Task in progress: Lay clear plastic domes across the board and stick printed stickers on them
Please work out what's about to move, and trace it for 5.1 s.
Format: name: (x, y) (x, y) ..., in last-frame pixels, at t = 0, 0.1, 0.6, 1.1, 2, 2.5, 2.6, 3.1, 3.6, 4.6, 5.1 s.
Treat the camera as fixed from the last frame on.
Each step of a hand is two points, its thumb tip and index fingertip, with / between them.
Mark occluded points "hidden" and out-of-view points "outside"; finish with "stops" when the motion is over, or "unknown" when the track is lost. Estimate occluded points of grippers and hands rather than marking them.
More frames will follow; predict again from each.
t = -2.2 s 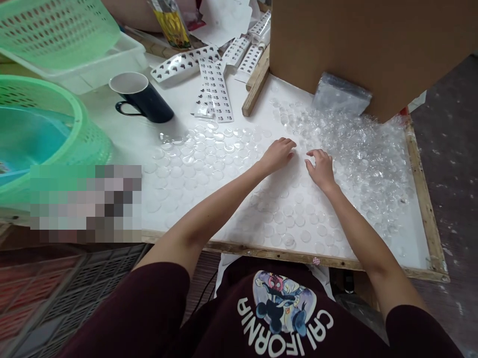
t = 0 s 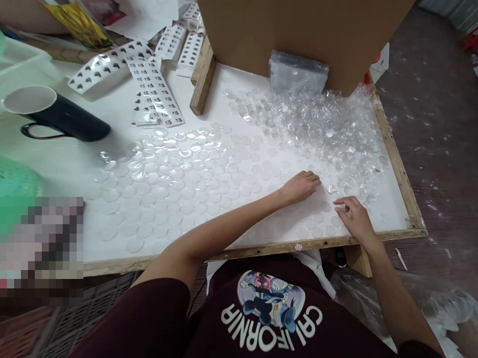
left hand: (314, 189)/(318, 187) (315, 186)/(317, 186) (310, 182)/(314, 181) (321, 203)/(324, 203) (311, 210)/(318, 200) (311, 207)/(316, 196) (309, 207)/(314, 195) (302, 208)/(307, 198) (306, 181)/(311, 176) (310, 177)/(315, 174) (316, 189)/(321, 181)
right hand: (336, 208)/(332, 204) (334, 200)/(331, 193) (327, 195)/(329, 185) (336, 204)/(334, 201) (326, 182)/(322, 182) (323, 177)/(319, 175) (317, 178)/(313, 175) (318, 180)/(315, 181) (316, 172)/(310, 170) (336, 175)/(328, 171) (338, 179)/(335, 178)

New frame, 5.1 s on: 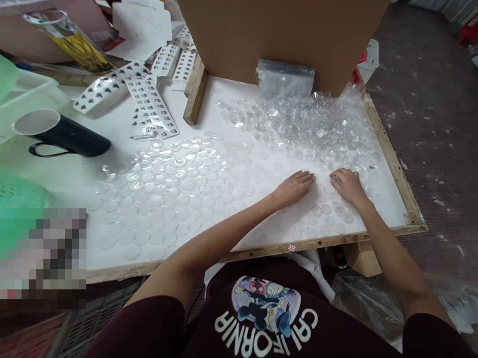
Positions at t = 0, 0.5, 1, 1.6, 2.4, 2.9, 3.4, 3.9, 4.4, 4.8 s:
pile of clear plastic domes: (317, 129) (317, 126) (313, 117) (309, 121) stops
left hand: (310, 190)/(315, 182) (320, 165)/(332, 145) (327, 145)/(337, 130) (312, 167)/(317, 164) (332, 209)/(336, 205) (340, 206)/(341, 200) (340, 211)/(343, 209) (323, 201)/(325, 201) (340, 215)/(344, 212) (353, 217)/(346, 219)
right hand: (332, 179)/(328, 177) (337, 170)/(344, 152) (340, 146)/(347, 133) (330, 180)/(325, 179) (344, 215)/(339, 208) (363, 208)/(355, 205) (360, 214)/(356, 213) (353, 215)/(349, 210) (371, 212)/(366, 209) (385, 217)/(379, 216)

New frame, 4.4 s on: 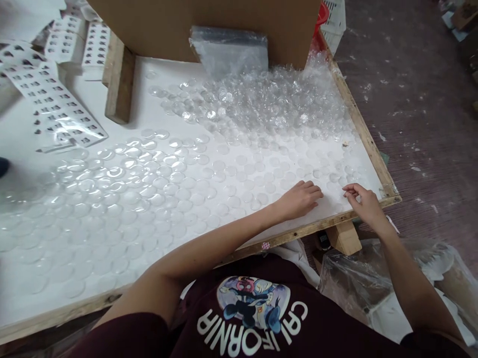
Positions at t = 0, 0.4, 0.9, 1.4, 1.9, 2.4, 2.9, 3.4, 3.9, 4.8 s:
left hand: (315, 203)/(319, 200) (329, 203)/(323, 205) (321, 191)/(319, 196) (323, 197)/(322, 197) (326, 214)/(332, 212) (322, 202)/(331, 197) (336, 210)/(340, 208) (337, 206)/(337, 205) (337, 195)/(339, 193) (344, 200)/(343, 201)
right hand: (346, 195)/(341, 192) (360, 198)/(355, 196) (335, 206)/(337, 203) (336, 208)/(332, 206) (345, 203)/(337, 204) (338, 200)/(335, 194) (360, 191)/(353, 190) (347, 190)/(347, 185) (350, 193)/(351, 185) (353, 198)/(353, 193)

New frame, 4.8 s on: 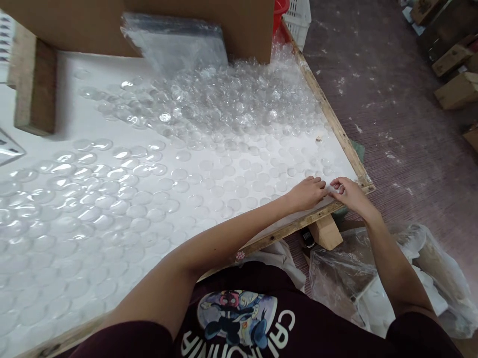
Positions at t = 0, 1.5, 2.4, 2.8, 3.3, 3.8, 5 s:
left hand: (322, 196)/(321, 197) (326, 190)/(322, 195) (314, 164)/(315, 167) (308, 154)/(312, 153) (318, 169)/(319, 169) stops
right hand: (331, 193)/(330, 188) (338, 180)/(332, 178) (331, 185)/(326, 178) (335, 184)/(328, 179) (328, 175)/(326, 167) (332, 173)/(329, 167) (332, 178)/(330, 173)

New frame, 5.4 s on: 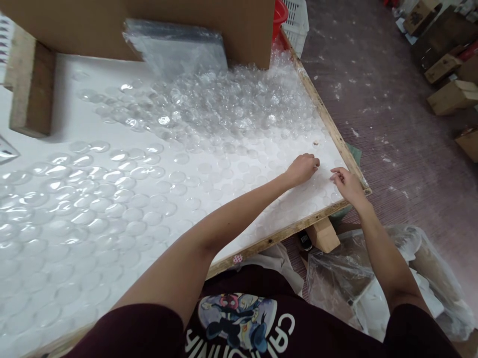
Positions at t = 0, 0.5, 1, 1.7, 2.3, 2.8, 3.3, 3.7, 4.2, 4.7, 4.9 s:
left hand: (315, 168)/(317, 167) (314, 173)/(315, 175) (308, 161)/(308, 164) (306, 159)/(309, 155) (304, 158)/(306, 159) (301, 162)/(305, 161) (300, 160)/(306, 161) (300, 162)/(307, 163) (301, 163)/(307, 163) (300, 161)/(305, 159) (299, 159)/(304, 157)
right hand: (334, 177)/(329, 173) (322, 170)/(318, 167) (330, 161)/(327, 158) (324, 155)/(322, 149) (324, 149)/(320, 143) (325, 147)/(322, 142) (314, 148)/(311, 143) (316, 143)/(313, 138) (316, 148)/(315, 143) (320, 156)/(316, 152) (323, 158)/(318, 154)

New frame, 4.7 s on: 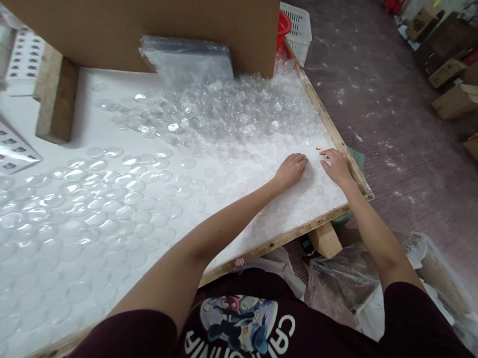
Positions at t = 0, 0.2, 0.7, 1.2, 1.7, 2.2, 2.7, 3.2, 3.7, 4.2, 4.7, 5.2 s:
left hand: (303, 166)/(308, 163) (301, 164)/(307, 162) (306, 171)/(309, 166) (305, 174)/(311, 169) (316, 196)/(320, 196) (317, 197)/(320, 192) (314, 196)/(319, 191) (312, 195)/(315, 190) (310, 196)/(314, 191) (311, 197)/(315, 191) (310, 198)/(315, 190) (314, 201)/(318, 193)
right hand: (322, 161)/(319, 156) (325, 162)/(320, 159) (334, 170)/(330, 167) (324, 181)/(323, 180) (339, 175)/(336, 176) (339, 177)/(338, 176) (341, 171)/(341, 166) (341, 167)/(340, 162) (332, 155)/(329, 152) (341, 177)/(340, 177) (336, 194)/(340, 190) (338, 193)/(339, 190)

